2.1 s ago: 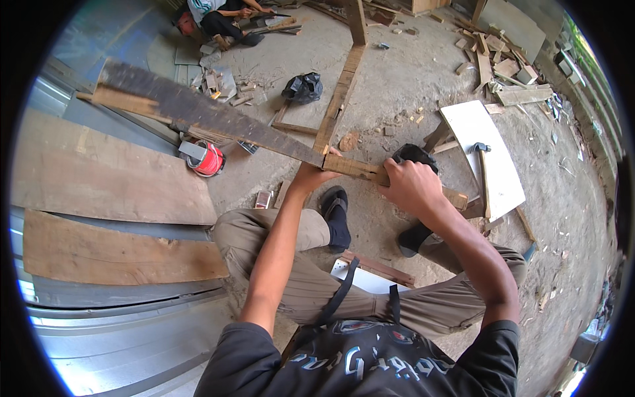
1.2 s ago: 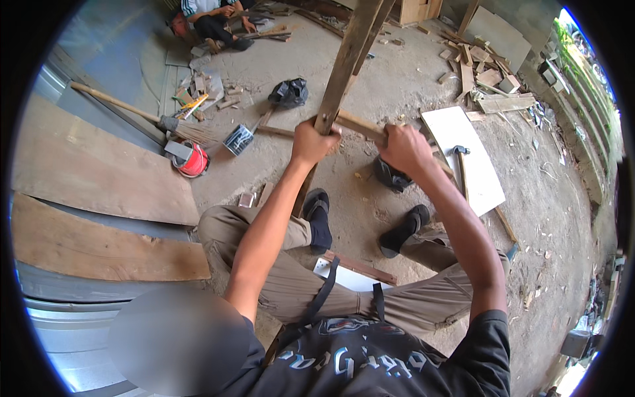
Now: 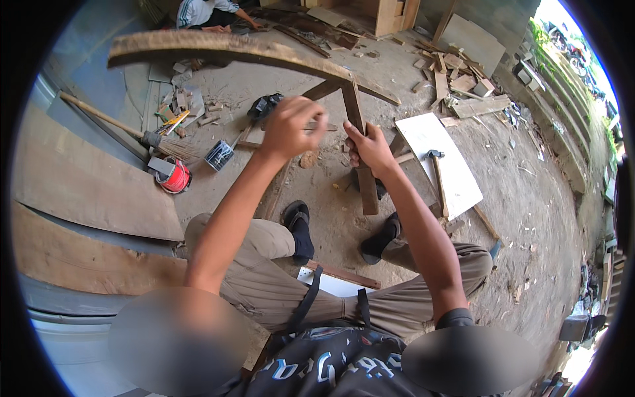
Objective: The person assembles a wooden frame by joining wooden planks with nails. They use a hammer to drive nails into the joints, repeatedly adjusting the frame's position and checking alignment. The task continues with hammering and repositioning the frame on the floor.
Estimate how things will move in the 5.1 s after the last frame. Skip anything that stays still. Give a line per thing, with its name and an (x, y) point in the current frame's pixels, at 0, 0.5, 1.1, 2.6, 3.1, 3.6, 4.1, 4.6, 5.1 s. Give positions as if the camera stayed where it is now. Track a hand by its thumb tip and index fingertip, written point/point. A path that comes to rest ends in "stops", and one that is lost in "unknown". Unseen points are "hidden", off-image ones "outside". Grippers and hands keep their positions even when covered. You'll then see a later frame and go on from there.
wooden frame half with dark post: (347, 81) (364, 110) (378, 123) (222, 116) (203, 117) (168, 114) (175, 126) (243, 147) (243, 171)
wooden frame half with light brown post: (281, 177) (281, 177) (281, 177) (281, 177) (294, 123) (263, 72) (333, 126) (364, 174) (350, 170)
left hand: (323, 130)/(321, 110) (336, 122)/(330, 112) (351, 134)/(346, 124) (229, 133)/(219, 143) (212, 130)/(206, 143) (177, 120)/(181, 130) (181, 126)/(190, 138) (252, 152)/(255, 167) (253, 177)/(253, 191)
right hand: (345, 123)/(353, 135) (365, 151)/(370, 166) (400, 163)/(386, 171) (319, 198)/(319, 189) (277, 202)/(274, 202) (294, 147)/(286, 134) (347, 76)/(356, 72) (384, 131)/(394, 130) (373, 169)/(384, 165)

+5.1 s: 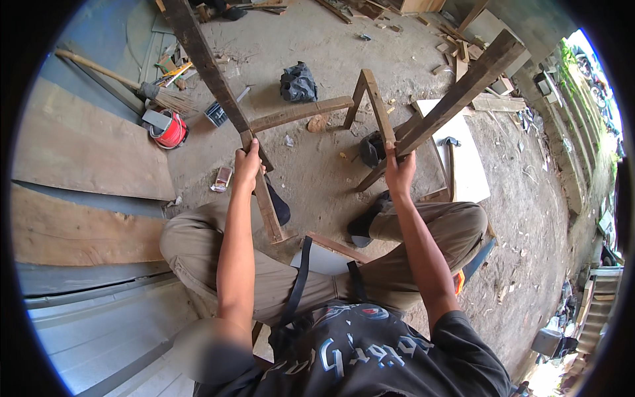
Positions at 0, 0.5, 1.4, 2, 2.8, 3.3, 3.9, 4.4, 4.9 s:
wooden frame half with dark post: (246, 130) (222, 135) (240, 137) stops
wooden frame half with light brown post: (394, 151) (465, 106) (368, 124) (362, 121) (371, 109) (383, 109) (372, 108) (367, 107) (365, 108)
left hand: (256, 138)/(254, 153) (231, 141)/(233, 154) (246, 151)/(245, 159) (246, 149)/(245, 160) (355, 134)/(351, 116) (351, 133)/(351, 122) stops
right hand: (389, 146)/(400, 144) (482, 84)/(469, 89) (395, 105)/(381, 106) (358, 146)/(374, 132) (354, 150)/(371, 134) (352, 154)/(368, 136) (354, 151)/(369, 133) stops

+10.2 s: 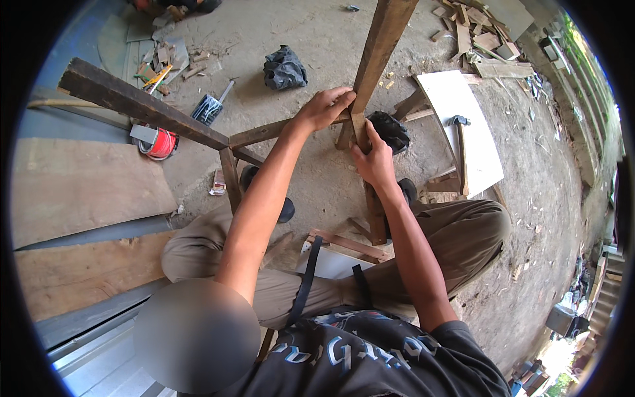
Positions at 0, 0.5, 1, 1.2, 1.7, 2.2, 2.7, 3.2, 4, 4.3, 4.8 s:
left hand: (356, 98)/(354, 96) (361, 122)/(344, 109) (348, 123)/(347, 107) (344, 122)/(347, 107) (345, 115)/(347, 103) (364, 108)/(359, 99) (367, 106)/(356, 106) (368, 105)/(355, 106) (363, 101)/(355, 102) (363, 101)/(357, 100) (362, 101)/(355, 94)
right hand: (355, 146)/(368, 121) (353, 148)/(367, 123) (354, 144)/(369, 120) (355, 147)/(368, 122) (355, 145)/(370, 120) (355, 146)/(368, 119) (348, 141)/(365, 122) (356, 117)/(344, 124) (350, 118)/(345, 124) (337, 126)/(356, 105) (338, 128)/(343, 109)

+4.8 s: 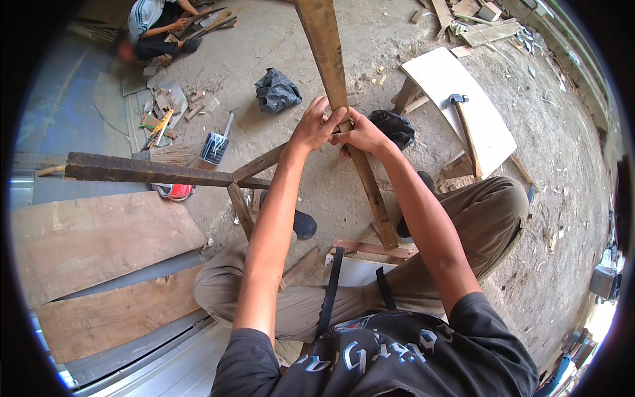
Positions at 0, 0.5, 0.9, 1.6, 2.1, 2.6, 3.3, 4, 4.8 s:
wooden frame half with dark post: (233, 180) (233, 179) (232, 180) (229, 179) (247, 167) (274, 165) (285, 175) stops
wooden frame half with light brown post: (342, 121) (343, 121) (344, 123) (326, 103) (254, 71) (293, 54) (278, 134) (266, 138) (266, 142)
left hand: (345, 110)/(340, 102) (346, 111)/(340, 101) (330, 130)/(322, 119) (309, 125)/(305, 117) (257, 100)/(250, 103) (274, 116)/(272, 125) (294, 157)/(274, 152) (262, 178)/(250, 177) (268, 176)/(261, 186)
right hand: (332, 140)/(334, 119) (331, 138)/(329, 117) (330, 137)/(329, 117) (313, 120)/(314, 102) (252, 95)/(240, 67) (294, 70)/(284, 49) (281, 142)/(274, 125) (279, 151)/(268, 105) (284, 153)/(278, 134)

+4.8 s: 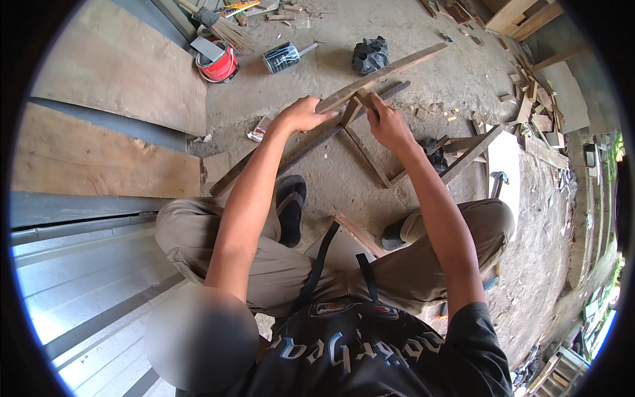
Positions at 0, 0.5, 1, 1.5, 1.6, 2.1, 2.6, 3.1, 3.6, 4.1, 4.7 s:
left hand: (337, 116)/(319, 120) (335, 116)/(318, 120) (338, 116)/(318, 120) (355, 97)/(344, 107) (355, 98)/(344, 107) (354, 98)/(344, 107) (350, 92)/(350, 103) (351, 93)/(351, 105) (352, 95)/(351, 106) (353, 97)/(350, 109) (349, 90)/(342, 101)
right hand: (369, 110)/(374, 92) (368, 114)/(372, 96) (367, 116)/(372, 97) (365, 115)/(371, 98) (364, 116)/(369, 98) (364, 115)/(368, 97) (365, 117)/(370, 99) (366, 119)/(371, 101) (366, 120)/(371, 102) (364, 124)/(373, 106) (360, 121)/(370, 103)

